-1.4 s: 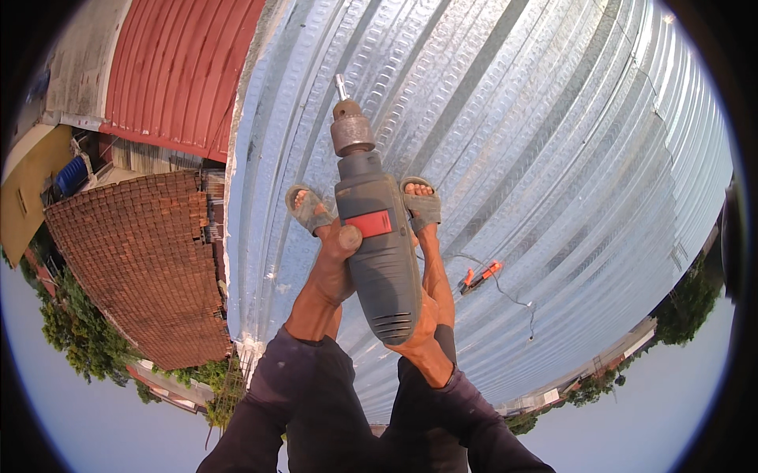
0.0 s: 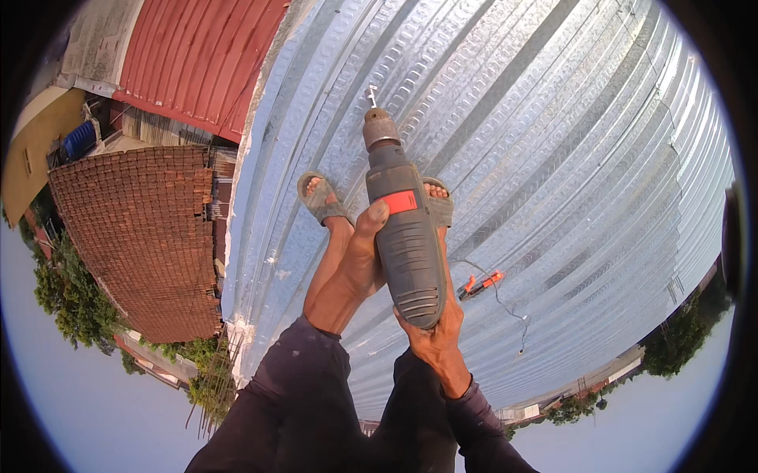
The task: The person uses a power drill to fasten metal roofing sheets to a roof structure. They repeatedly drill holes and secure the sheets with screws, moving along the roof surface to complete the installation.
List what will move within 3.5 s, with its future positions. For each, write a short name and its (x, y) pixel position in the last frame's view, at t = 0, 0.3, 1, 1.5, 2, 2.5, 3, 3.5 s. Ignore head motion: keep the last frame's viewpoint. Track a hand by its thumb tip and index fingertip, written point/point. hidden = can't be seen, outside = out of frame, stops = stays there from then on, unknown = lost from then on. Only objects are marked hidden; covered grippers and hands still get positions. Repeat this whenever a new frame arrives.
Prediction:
gray power drill with red label: (402, 216) (367, 172) (338, 136) (339, 135) (338, 133) (337, 130) (336, 113) (330, 115)
left hand: (375, 199)/(417, 199) (330, 141)/(371, 145) (306, 116)/(338, 116) (309, 115)/(339, 115) (310, 116)/(339, 115) (309, 114)/(339, 113) (311, 96)/(331, 108) (301, 103)/(328, 101)
right hand: (401, 306)/(422, 266) (382, 233)/(393, 203) (356, 184)/(367, 162) (355, 181)/(366, 159) (353, 180)/(362, 157) (351, 178)/(361, 157) (367, 136)/(375, 126) (367, 139)/(373, 129)

